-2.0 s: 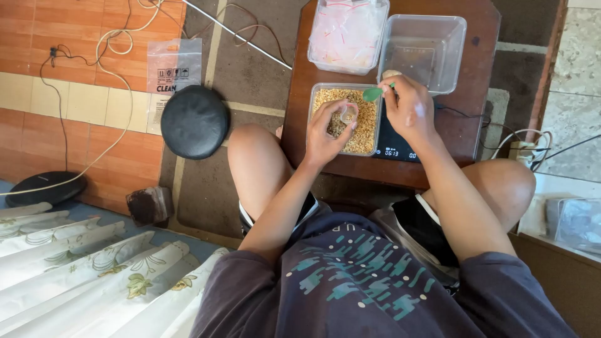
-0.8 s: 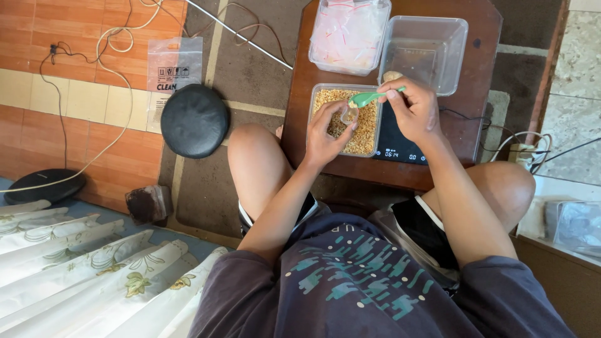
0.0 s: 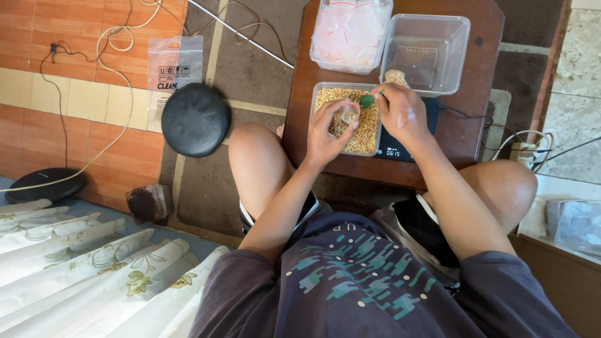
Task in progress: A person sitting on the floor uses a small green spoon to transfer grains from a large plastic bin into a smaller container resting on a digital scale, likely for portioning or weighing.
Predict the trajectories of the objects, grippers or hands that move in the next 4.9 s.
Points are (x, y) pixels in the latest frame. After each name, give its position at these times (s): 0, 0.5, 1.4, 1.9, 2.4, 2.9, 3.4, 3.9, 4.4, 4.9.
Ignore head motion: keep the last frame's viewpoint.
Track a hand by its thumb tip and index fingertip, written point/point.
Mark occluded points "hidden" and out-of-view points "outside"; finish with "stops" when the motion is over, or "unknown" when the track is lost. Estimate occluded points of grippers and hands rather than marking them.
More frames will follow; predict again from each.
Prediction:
small green plastic spoon: (371, 98) (375, 93) (369, 93) (370, 98) (372, 95) (379, 89) (379, 88) (372, 98) (380, 87) (380, 85)
right hand: (377, 91)/(374, 94) (386, 87)/(378, 89) (387, 86)/(377, 91) (375, 92)/(373, 95) (379, 89)/(374, 90) (398, 80)/(387, 82) (390, 85)/(382, 86) (379, 92)/(373, 94) (398, 79)/(386, 81) (397, 78)/(385, 80)

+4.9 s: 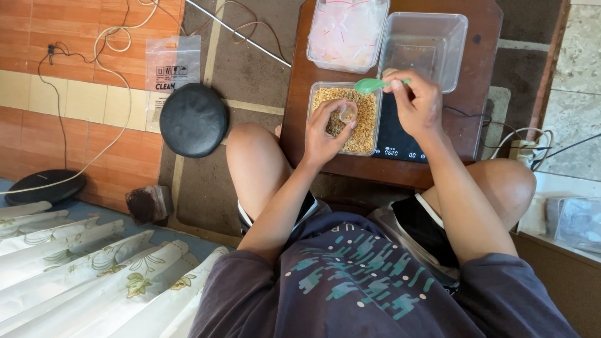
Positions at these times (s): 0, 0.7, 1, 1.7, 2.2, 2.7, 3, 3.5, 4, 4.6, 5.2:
small green plastic spoon: (378, 84) (373, 95) (378, 87) (380, 80) (371, 94) (379, 88) (366, 96) (374, 90) (378, 89) (368, 95) (370, 94)
right hand: (396, 78)/(384, 79) (384, 88)/(376, 90) (392, 77)/(381, 79) (396, 78)/(385, 77) (380, 88)/(374, 91) (394, 79)/(382, 81) (384, 87)/(371, 92) (382, 86)/(377, 86) (390, 84)/(380, 88) (386, 86)/(375, 92) (379, 89)/(374, 90)

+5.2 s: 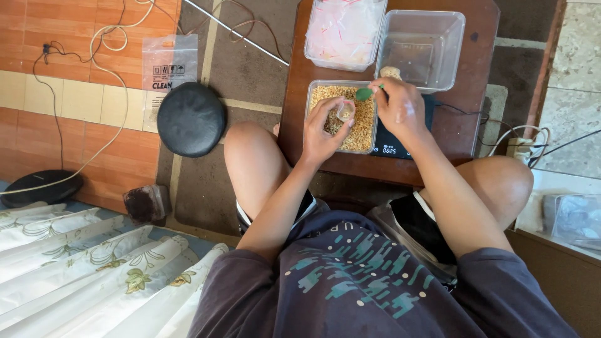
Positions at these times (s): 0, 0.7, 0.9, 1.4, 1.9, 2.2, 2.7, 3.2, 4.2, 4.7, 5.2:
small green plastic spoon: (368, 92) (376, 83) (368, 92) (379, 79) (365, 96) (366, 95) (382, 83) (367, 93) (375, 88) (375, 99) (361, 94)
left hand: (352, 119)/(344, 98) (353, 119)/(346, 99) (352, 119)/(345, 100) (352, 119)/(345, 100) (353, 119)/(346, 98) (353, 119)/(346, 97) (353, 119)/(346, 97) (353, 118)/(346, 98) (347, 119)/(338, 95) (348, 121)/(337, 96) (342, 117)/(329, 95)
right hand: (377, 87)/(373, 88) (392, 75)/(379, 76) (385, 85)/(374, 89) (393, 75)/(383, 74) (371, 88)/(366, 91) (373, 89)/(369, 93) (398, 74)/(384, 76) (384, 84)/(372, 88) (390, 79)/(378, 83) (391, 95)/(381, 97) (372, 91)/(364, 93)

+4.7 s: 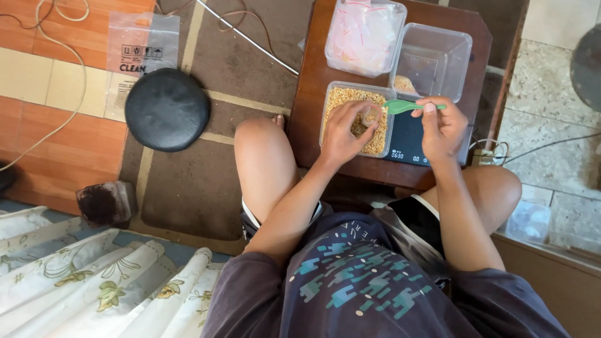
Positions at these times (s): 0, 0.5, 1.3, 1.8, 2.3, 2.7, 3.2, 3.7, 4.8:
small green plastic spoon: (409, 106) (396, 100) (406, 102) (407, 110) (384, 102) (400, 103) (413, 104) (410, 99) (415, 104)
right hand: (428, 104)/(416, 104) (408, 97)/(400, 99) (426, 101)/(413, 100) (428, 106)/(413, 109) (393, 100)/(388, 100) (416, 100)/(404, 101) (433, 101)/(418, 102) (430, 98)/(414, 99) (435, 103)/(421, 100)

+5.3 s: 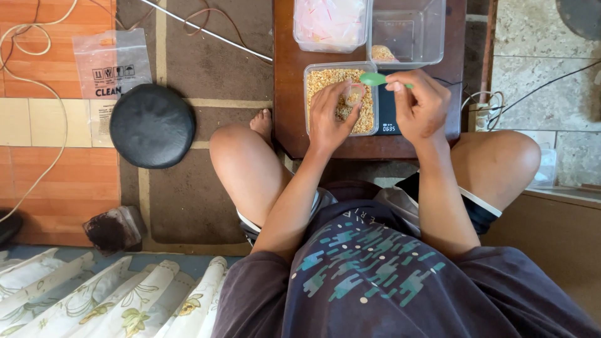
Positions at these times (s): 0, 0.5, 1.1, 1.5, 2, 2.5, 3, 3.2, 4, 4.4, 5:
small green plastic spoon: (382, 80) (368, 85) (383, 77) (384, 80) (350, 96) (348, 99) (348, 97) (380, 78) (363, 65) (376, 60) (399, 69)
small clear plastic bag: (353, 94) (352, 96) (353, 95) (350, 96) (347, 100) (345, 104) (343, 103) (345, 100) (349, 88) (346, 89) (357, 93)
right hand: (400, 76)/(384, 81) (380, 82)/(372, 84) (401, 74)/(389, 75) (404, 76)/(389, 79) (362, 92)/(353, 98) (357, 95)/(349, 98) (357, 93)/(351, 95) (402, 73)/(389, 78) (375, 62)/(370, 62) (392, 56)/(384, 54) (409, 69)/(401, 68)

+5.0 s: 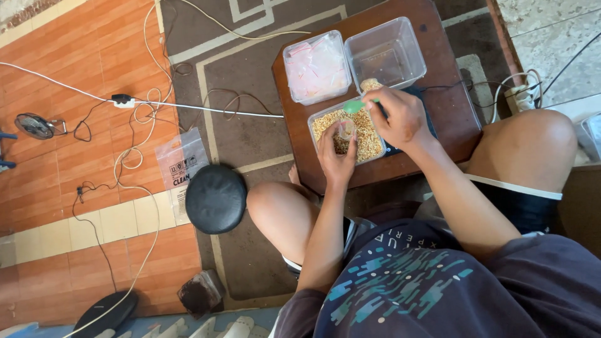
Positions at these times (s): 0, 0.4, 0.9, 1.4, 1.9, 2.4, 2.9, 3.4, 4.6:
right hand: (370, 100)/(362, 101) (363, 108)/(360, 110) (384, 96)/(372, 97) (368, 105)/(359, 111) (364, 105)/(360, 106) (380, 95)/(371, 98) (369, 104)/(360, 109) stops

